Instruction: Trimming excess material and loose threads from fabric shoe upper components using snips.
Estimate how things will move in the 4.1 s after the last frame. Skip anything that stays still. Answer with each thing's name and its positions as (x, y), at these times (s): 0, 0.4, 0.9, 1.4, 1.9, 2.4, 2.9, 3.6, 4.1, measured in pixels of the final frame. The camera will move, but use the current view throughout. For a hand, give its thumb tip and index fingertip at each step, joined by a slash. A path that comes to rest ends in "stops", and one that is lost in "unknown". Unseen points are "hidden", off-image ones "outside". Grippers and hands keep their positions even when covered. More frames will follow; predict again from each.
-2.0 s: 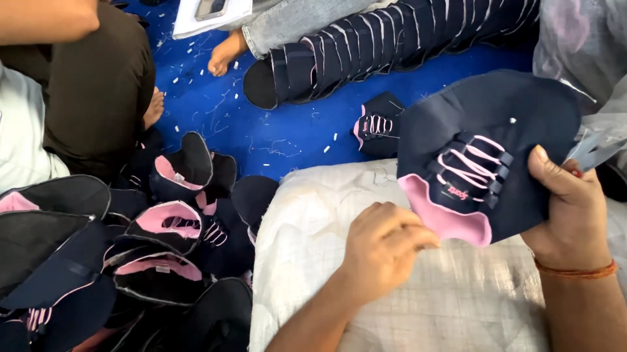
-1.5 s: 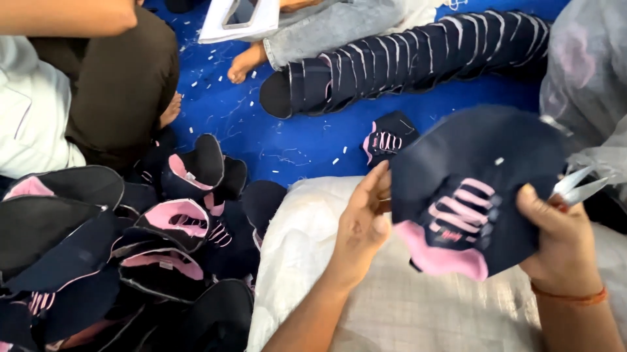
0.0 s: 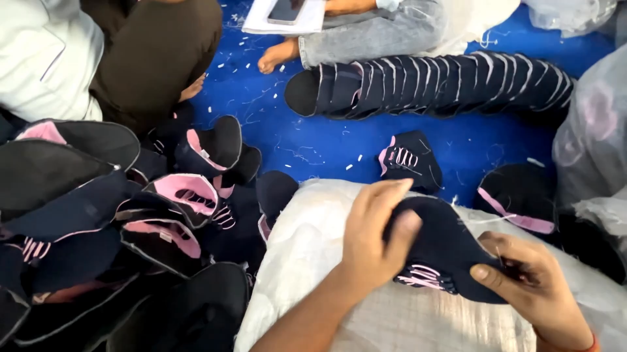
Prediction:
red-handled thread snips: (519, 274) (498, 288) (504, 281) (615, 255) (555, 256) (610, 248) (498, 253) (500, 254) (504, 257)
navy shoe upper with pink laces: (446, 249) (435, 271) (437, 260) (415, 235) (422, 239) (466, 224) (485, 313) (481, 312) (467, 306)
left hand: (414, 214)/(408, 184) (423, 246)/(415, 243) (408, 226)/(415, 205) (376, 185)/(375, 194) (386, 192)/(383, 194) (454, 293)/(451, 281) outside (465, 318)/(457, 306) (444, 261)/(440, 228)
right hand: (476, 272)/(482, 254) (451, 288)/(448, 268) (468, 266)/(462, 251) (558, 235)/(563, 234) (508, 240)/(508, 247) (577, 229)/(554, 230) (476, 291)/(480, 239) (482, 267)/(484, 244) (488, 262)/(485, 235)

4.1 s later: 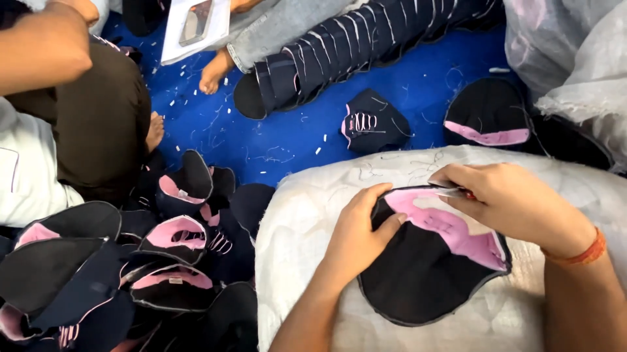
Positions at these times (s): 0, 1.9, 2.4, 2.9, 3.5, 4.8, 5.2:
red-handled thread snips: (458, 192) hidden hidden hidden hidden (407, 221) (406, 225)
navy shoe upper with pink laces: (436, 252) hidden hidden hidden (387, 246) (366, 254) (361, 254)
left hand: (404, 217)/(391, 186) (369, 243)/(356, 193) unknown

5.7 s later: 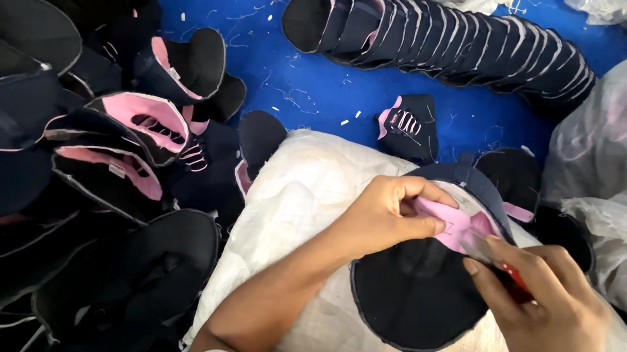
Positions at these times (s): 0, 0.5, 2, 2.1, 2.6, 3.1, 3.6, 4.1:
red-handled thread snips: (492, 257) (486, 251) (468, 236) (477, 240) (463, 245) (472, 248) (583, 256) (523, 266)
navy shoe upper with pink laces: (427, 259) (428, 258) (425, 252) (428, 255) (417, 258) (416, 258) (450, 236) (496, 191)
left hand: (440, 229)/(453, 209) (443, 230)/(456, 210) (440, 229)/(455, 209) (439, 230)/(454, 210) (435, 224)/(453, 213) (432, 220)/(451, 210) (443, 225)/(465, 213) (469, 251)/(516, 214)
right hand: (472, 269)/(494, 243) (469, 263)/(493, 235) (462, 244)/(482, 235) (469, 245)/(487, 235) (449, 257)/(469, 235) (457, 255)/(478, 237) (498, 248)/(553, 231) (509, 231)/(545, 224)

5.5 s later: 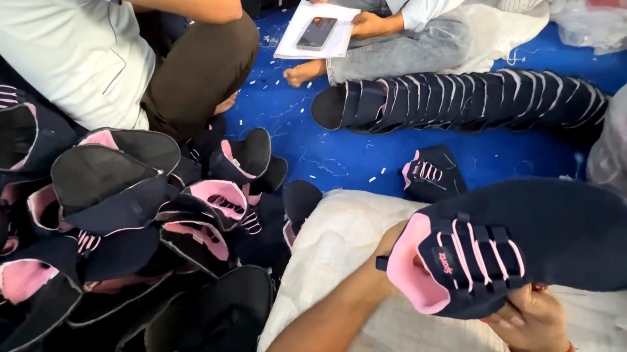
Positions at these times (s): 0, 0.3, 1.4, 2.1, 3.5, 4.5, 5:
red-handled thread snips: (537, 288) (562, 282) (543, 277) (530, 309) outside outside outside
navy shoe upper with pink laces: (505, 246) (521, 224) (510, 232) (452, 271) hidden hidden hidden
navy shoe upper with pink laces: hidden hidden hidden hidden hidden outside (538, 292)
left hand: (394, 218)/(401, 215) (391, 211)/(394, 210) (425, 236)/(424, 241) (393, 246)/(405, 235) (462, 251)/(459, 246) (463, 267)/(459, 246) (532, 334)/(515, 253)
right hand: (519, 283)/(519, 291) (538, 266)/(536, 265) (510, 260)/(509, 266) (502, 290)/(496, 276) outside outside (559, 347)/(558, 337)

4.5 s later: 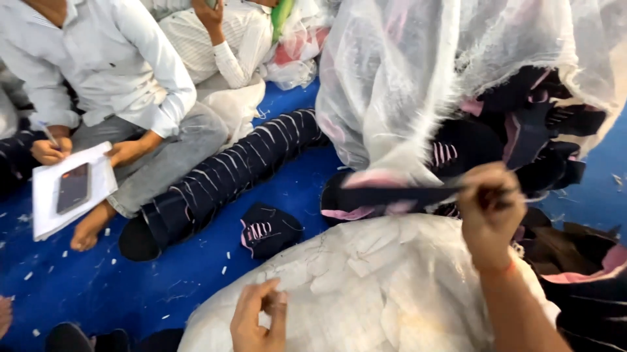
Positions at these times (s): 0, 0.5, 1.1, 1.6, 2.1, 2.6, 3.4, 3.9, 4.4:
red-handled thread snips: (500, 199) (452, 232) (417, 256) (418, 269) (416, 255) (423, 254) (427, 251) (425, 242) (416, 241)
navy shoe upper with pink laces: (402, 196) (347, 263) (357, 273) (356, 292) (369, 256) (365, 252) (379, 255) (351, 269) (365, 280)
left hand: (288, 295)/(276, 281) (302, 325)/(283, 268) (314, 323)/(313, 297) (308, 318)/(307, 306) (300, 303)/(276, 277) (327, 310)/(327, 306) (280, 295)/(272, 304) (310, 320)/(293, 317) (317, 330)/(313, 336)
right hand: (463, 183)/(468, 184) (402, 275)/(398, 269) (399, 258)/(384, 232) (392, 290)/(379, 259) (390, 260)/(380, 248) (400, 260)/(393, 244) (411, 253)/(401, 242) (398, 255)/(404, 258) (399, 267)/(384, 254)

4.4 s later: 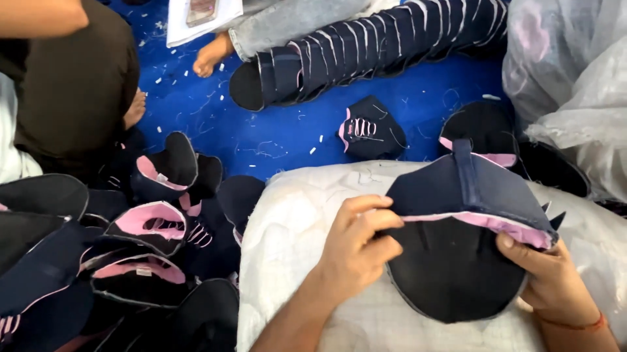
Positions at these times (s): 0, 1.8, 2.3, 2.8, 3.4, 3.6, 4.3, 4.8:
red-handled thread snips: (551, 221) hidden hidden hidden (497, 206) (499, 200) (504, 202) (522, 191)
navy shoe upper with pink laces: hidden hidden hidden hidden (407, 195) (411, 189) (413, 188) (428, 169)
left hand: (394, 249)/(390, 253) (380, 210)/(377, 206) (395, 228)/(396, 227) (366, 235)/(383, 181) (372, 187)/(358, 186) (377, 186)/(363, 189) (376, 187)/(364, 189) (393, 192)/(363, 168)

